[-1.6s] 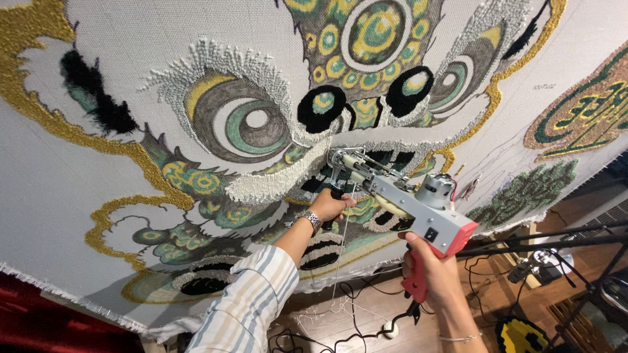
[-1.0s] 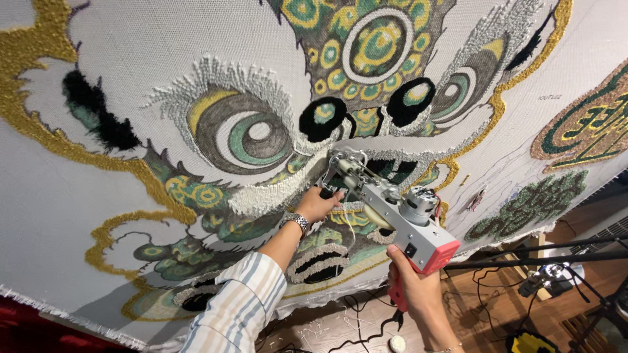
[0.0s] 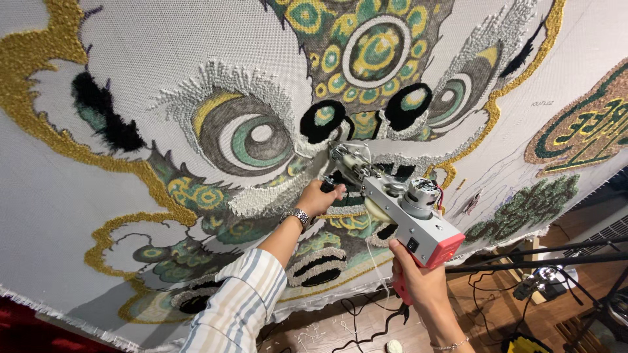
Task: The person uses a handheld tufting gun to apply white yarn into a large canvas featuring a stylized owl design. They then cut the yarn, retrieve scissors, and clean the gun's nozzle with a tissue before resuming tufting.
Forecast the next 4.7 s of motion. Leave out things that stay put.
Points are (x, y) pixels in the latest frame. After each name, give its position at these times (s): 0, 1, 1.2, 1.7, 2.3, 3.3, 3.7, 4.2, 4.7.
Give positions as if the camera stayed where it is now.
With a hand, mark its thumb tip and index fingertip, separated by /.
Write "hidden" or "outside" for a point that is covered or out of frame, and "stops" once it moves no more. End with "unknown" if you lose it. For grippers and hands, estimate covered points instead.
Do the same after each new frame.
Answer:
gray and red tufting gun: (402, 213) (454, 229) (451, 230) (433, 234) (416, 224) (400, 215) (401, 211) (412, 220) (451, 232)
left hand: (344, 187)/(340, 197) (382, 208)/(382, 213) (380, 211)/(381, 213) (370, 225)/(369, 228) (358, 219)/(354, 223) (344, 194)/(342, 199) (345, 188)/(344, 193) (357, 197)/(354, 187) (388, 214)/(385, 214)
right hand: (392, 244)/(394, 251) (466, 271)/(452, 262) (460, 271)/(441, 264) (440, 271)/(425, 270) (418, 257)/(409, 259) (394, 242)/(392, 251) (395, 238)/(393, 247) (406, 250)/(402, 251) (459, 274)/(442, 267)

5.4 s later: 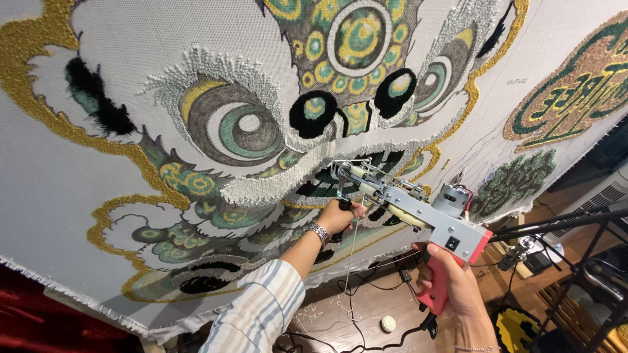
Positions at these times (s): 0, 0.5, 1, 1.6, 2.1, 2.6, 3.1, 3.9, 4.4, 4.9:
gray and red tufting gun: (424, 214) (416, 208) (390, 205) (385, 204) (388, 198) (394, 197) (403, 204) (448, 204) (424, 212) (410, 207)
left hand: (363, 209)/(365, 210) (359, 204)/(353, 210) (341, 192)/(339, 196) (337, 181)/(335, 186) (339, 174)/(337, 181) (341, 170)/(341, 174) (355, 181)/(350, 179) (380, 189)/(380, 187) (365, 203)/(364, 207) (356, 198)/(355, 201)
right hand: (431, 247)/(418, 248) (422, 240)/(407, 242) (382, 234)/(384, 238) (377, 232)/(380, 238) (381, 230)/(384, 239) (384, 229)/(387, 237) (398, 237)/(396, 234) (461, 241)/(450, 230) (433, 245)/(417, 245) (415, 239)/(403, 240)

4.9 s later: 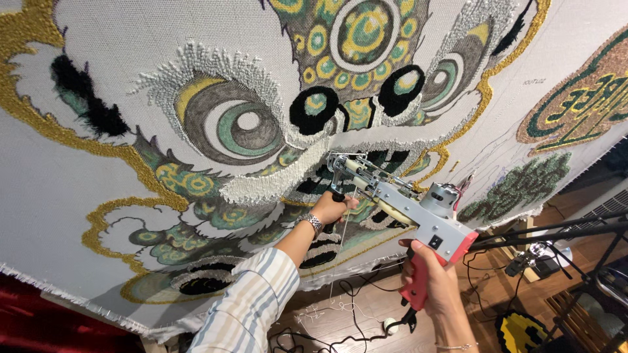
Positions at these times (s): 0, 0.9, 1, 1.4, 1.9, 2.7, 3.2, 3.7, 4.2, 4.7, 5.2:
gray and red tufting gun: (412, 212) (387, 211) (387, 211) (387, 208) (392, 201) (415, 208) (454, 213) (430, 216) (425, 215) (412, 210) (391, 208)
left hand: (357, 201)/(356, 204) (338, 186)/(338, 189) (338, 184)/(337, 188) (338, 182)/(336, 186) (341, 174)/(338, 178) (361, 185)/(355, 172) (383, 190)/(380, 196) (369, 205)/(372, 207) (363, 205)/(365, 209) (356, 201)/(356, 201) (337, 189)/(330, 193)
right hand: (416, 245)/(404, 246) (377, 240)/(380, 249) (377, 239)/(380, 249) (377, 237)/(380, 245) (383, 232)/(384, 238) (416, 246)/(410, 241) (464, 255)/(456, 241) (440, 253)/(421, 252) (434, 249)/(416, 250) (412, 243)/(404, 243) (383, 240)/(387, 248)

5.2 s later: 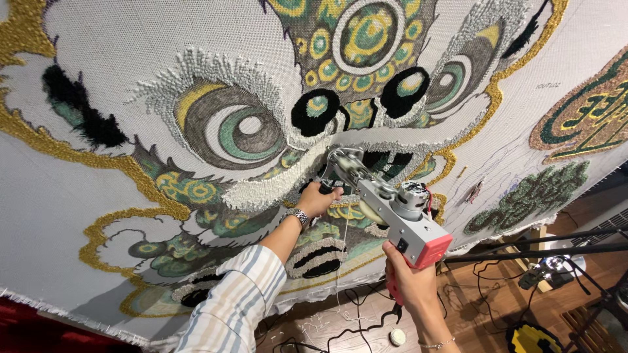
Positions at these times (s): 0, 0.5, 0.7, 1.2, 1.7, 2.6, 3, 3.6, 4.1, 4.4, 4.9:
gray and red tufting gun: (395, 213) (393, 211) (392, 208) (395, 205) (407, 208) (462, 219) (440, 223) (441, 225) (442, 224) (436, 217) (404, 217)
left hand: (340, 192)/(333, 197) (340, 187)/(337, 191) (339, 184)/(335, 189) (342, 176)/(339, 182) (353, 180)/(351, 181) (393, 200)/(390, 202) (377, 213)/(378, 215) (374, 217)/(375, 218) (375, 218)/(373, 220) (373, 211)/(368, 215) (350, 197)/(344, 201)
right hand: (387, 246)/(390, 253) (383, 243)/(387, 248) (383, 240)/(387, 245) (386, 237)/(389, 243) (402, 243)/(402, 248) (479, 263)/(464, 248) (451, 262)/(433, 260) (452, 264)/(432, 263) (454, 262)/(432, 263) (448, 255)/(426, 256) (393, 248)/(395, 254)

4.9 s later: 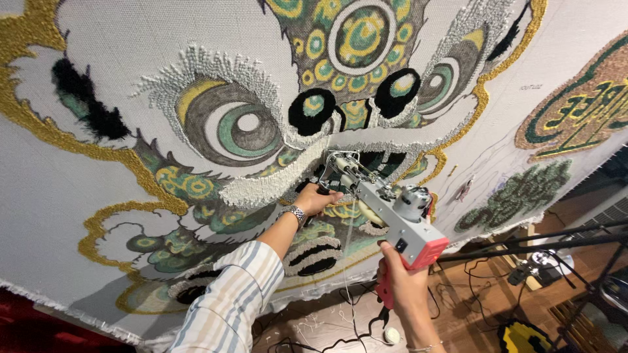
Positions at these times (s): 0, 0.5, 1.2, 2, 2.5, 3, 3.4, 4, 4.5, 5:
gray and red tufting gun: (394, 215) (381, 213) (383, 205) (389, 206) (432, 210) (449, 223) (457, 229) (427, 240) (415, 238) (406, 225)
left hand: (341, 195)/(335, 200) (329, 186)/(314, 191) (329, 179)/(311, 183) (337, 177)/(321, 183) (372, 190)/(374, 192) (385, 199)/(381, 206) (384, 202)/(382, 206) (359, 224)/(359, 228) (354, 224)/(349, 228) (347, 212)/(345, 217)
right hand: (384, 245)/(386, 251) (370, 243)/(373, 251) (372, 234)/(374, 242) (380, 238)/(382, 247) (443, 253)/(426, 245) (459, 265)/(451, 249) (465, 279)/(441, 265) (433, 282)/(428, 272) (420, 279)/(410, 271) (406, 263)/(389, 263)

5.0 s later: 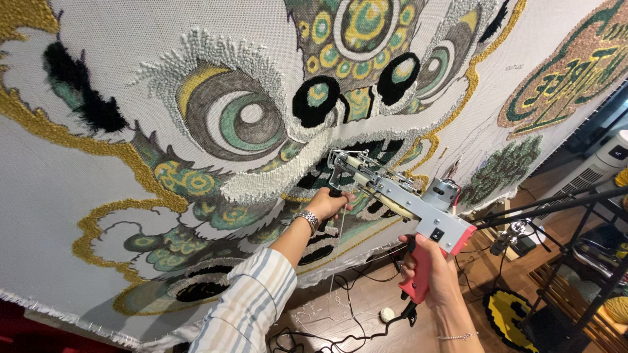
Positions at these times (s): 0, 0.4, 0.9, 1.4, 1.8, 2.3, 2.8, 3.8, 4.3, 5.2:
gray and red tufting gun: (413, 204) (412, 202) (413, 202) (404, 201) (386, 204) (384, 203) (385, 203) (374, 200) (377, 193) (380, 181)
left hand: (352, 198)/(350, 202) (348, 203)/(343, 205) (348, 199)/(350, 200) (347, 198)/(341, 200) (338, 189)/(329, 195) (323, 186)/(312, 193) (323, 181)/(313, 187) (320, 178)/(314, 185) (321, 171)/(314, 177) (321, 160)/(314, 166)
right hand: (421, 238)/(403, 240) (419, 233)/(401, 236) (420, 233)/(398, 237) (408, 232)/(392, 235) (384, 240)/(388, 233) (377, 232)/(374, 238) (377, 231)/(376, 235) (369, 235)/(377, 226) (372, 229)/(379, 221) (376, 217)/(383, 209)

